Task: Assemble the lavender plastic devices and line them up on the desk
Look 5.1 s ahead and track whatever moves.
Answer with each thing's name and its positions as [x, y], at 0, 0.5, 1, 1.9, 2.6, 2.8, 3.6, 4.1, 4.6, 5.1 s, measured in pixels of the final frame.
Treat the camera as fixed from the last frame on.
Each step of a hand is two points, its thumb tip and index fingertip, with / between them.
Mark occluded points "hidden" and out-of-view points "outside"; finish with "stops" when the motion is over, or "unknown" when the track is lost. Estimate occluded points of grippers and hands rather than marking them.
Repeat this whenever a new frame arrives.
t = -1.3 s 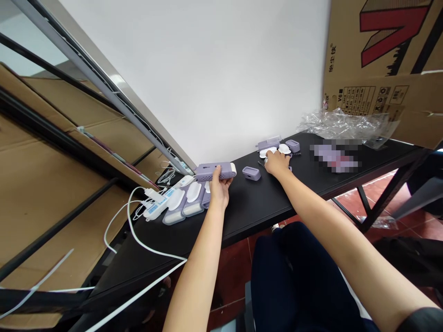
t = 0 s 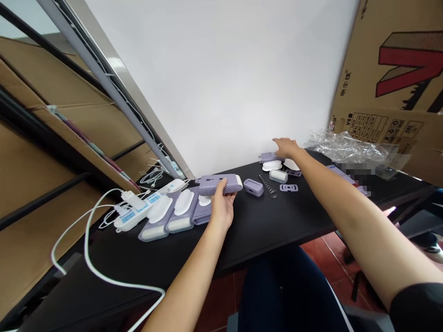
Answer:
lavender device body: [219, 184] [212, 174] [219, 178] [217, 177] [217, 177] [217, 177] [215, 179] [226, 185] [230, 188] [230, 187]
lavender end cap: [253, 187] [253, 187] [241, 178] [240, 180] [241, 180] [241, 181] [243, 185] [254, 186] [263, 189] [274, 192]
left hand: [226, 178]/[223, 178] [217, 174]/[214, 169] [224, 176]/[225, 172] [220, 177]/[223, 171] [223, 178]/[223, 171] [223, 178]/[224, 171] [215, 178]/[223, 172] [220, 179]/[228, 175] [215, 177]/[233, 177] [215, 176]/[232, 178]
right hand: [279, 153]/[274, 141] [252, 155]/[251, 155] [239, 171]/[241, 167] [236, 175]/[237, 174] [235, 176]/[237, 175] [235, 176]/[237, 174] [238, 175]/[234, 183] [252, 189]/[249, 179] [256, 183]/[256, 178] [268, 168]/[271, 164]

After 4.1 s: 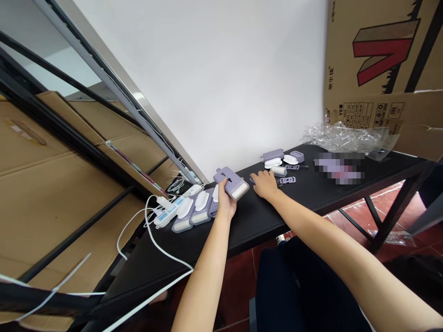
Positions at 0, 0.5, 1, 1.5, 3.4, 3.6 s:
lavender end cap: [253, 180] [259, 181] [267, 181] stops
white oval slider: [290, 160] [290, 160] [290, 160] [287, 157] [239, 176] [239, 175]
right hand: [255, 184]/[253, 177] [258, 179]/[259, 176] [268, 165]/[271, 162] [289, 161]/[293, 157] [241, 178]/[240, 173] [241, 176]/[241, 175]

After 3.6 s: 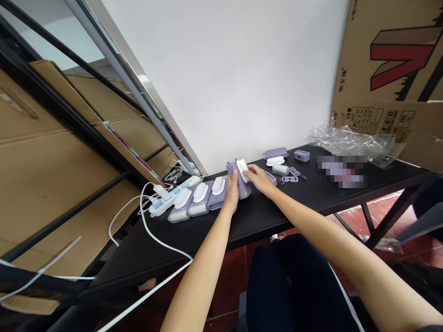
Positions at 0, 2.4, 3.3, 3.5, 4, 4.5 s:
white oval slider: [243, 170] hidden [241, 172] [239, 173] [242, 178] [243, 179]
right hand: [244, 171]/[243, 170] [246, 165]/[239, 170] [243, 174]/[246, 181] [253, 171]/[251, 174] [269, 171]/[267, 170] [267, 171]/[263, 170]

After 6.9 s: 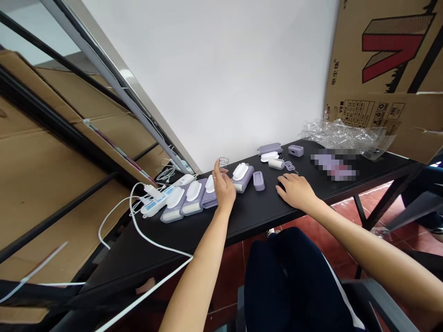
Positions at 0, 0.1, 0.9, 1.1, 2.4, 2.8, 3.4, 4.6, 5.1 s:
metal coil spring: [223, 162] [223, 162] [234, 165] [238, 169] [240, 170] [239, 171] stops
flat lavender slotted plate: [281, 184] [280, 186] [248, 146] [244, 158] [243, 166] stops
left hand: [224, 174]/[219, 159] [224, 175]/[218, 159] [236, 172]/[233, 164] [240, 173]/[238, 165] [243, 174]/[242, 168] [241, 173]/[239, 168] [240, 172]/[233, 165] [241, 175]/[239, 171] [240, 175]/[237, 170]
right hand: [278, 186]/[279, 181] [278, 192]/[279, 186] [250, 149]/[248, 147] [244, 159]/[243, 159] [245, 165]/[239, 164] [244, 171]/[235, 166] [243, 172]/[237, 173] [248, 170]/[239, 165] [247, 170]/[238, 166]

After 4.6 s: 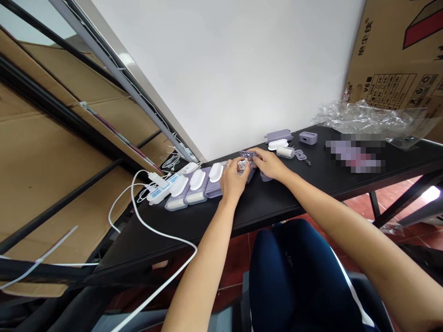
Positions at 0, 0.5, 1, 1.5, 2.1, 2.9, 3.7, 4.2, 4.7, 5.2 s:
lavender device body: [249, 172] [249, 172] [249, 172] [249, 172] [249, 172] [249, 172] [249, 172] [252, 167] [255, 163] [257, 163]
white oval slider: [242, 165] [242, 165] [242, 165] [242, 165] [242, 165] [242, 165] [242, 165] [248, 160] stops
metal coil spring: [243, 162] [243, 163] [242, 162] [242, 162] [240, 163] [241, 164] [243, 163] [247, 154] [268, 139] [280, 131]
flat lavender slotted plate: [247, 154] [246, 154] [246, 154] [245, 155] [244, 157] [245, 157] [249, 156] [253, 145] [288, 130] [300, 129]
left hand: [247, 164]/[244, 159] [245, 164]/[243, 158] [244, 164]/[242, 159] [245, 163]/[237, 154] [245, 164]/[240, 158] [246, 165]/[241, 158] [247, 165]/[243, 158] [245, 163]/[241, 155] [253, 174]/[238, 155] [252, 173]/[237, 156]
right hand: [255, 159]/[245, 153] [254, 159]/[244, 154] [253, 159]/[243, 153] [252, 160]/[242, 154] [251, 162]/[243, 158] [252, 160]/[250, 161] [252, 162]/[246, 160] [254, 147]/[254, 146] [290, 129]/[288, 131] [305, 126]/[301, 131]

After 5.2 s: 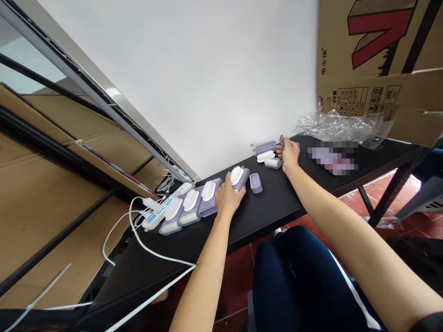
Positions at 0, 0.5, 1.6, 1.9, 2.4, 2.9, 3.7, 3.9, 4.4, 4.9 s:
lavender device body: [239, 180] [227, 188] [227, 188] [227, 188] [227, 188] [227, 188] [227, 188] [239, 177] [237, 171] [241, 172]
lavender end cap: [255, 183] [260, 175] [240, 169] [239, 168] [239, 169] [240, 170] [263, 180] stops
metal coil spring: [264, 144] [262, 147] [258, 150] [256, 152] [254, 157] [253, 160] [255, 167] [253, 165] hidden hidden
flat lavender slotted plate: [282, 140] [279, 140] [263, 143] [261, 143] [258, 145] [253, 150] [253, 153] [251, 153] [254, 149] [243, 161]
left hand: [243, 186]/[228, 172] [262, 178]/[255, 168] [241, 169]/[236, 164] [243, 169]/[232, 162] [243, 168]/[235, 164] [244, 168]/[235, 166] [259, 179]/[253, 169] [242, 177]/[234, 169] [237, 181]/[222, 158] [223, 184]/[223, 162]
right hand: [285, 137]/[283, 143] [283, 136]/[283, 142] [265, 143]/[266, 146] [264, 144]/[264, 146] [260, 147]/[260, 146] [256, 150]/[256, 150] [250, 156]/[249, 150] [250, 156]/[248, 152] [253, 153]/[251, 153] [246, 167]/[241, 166]

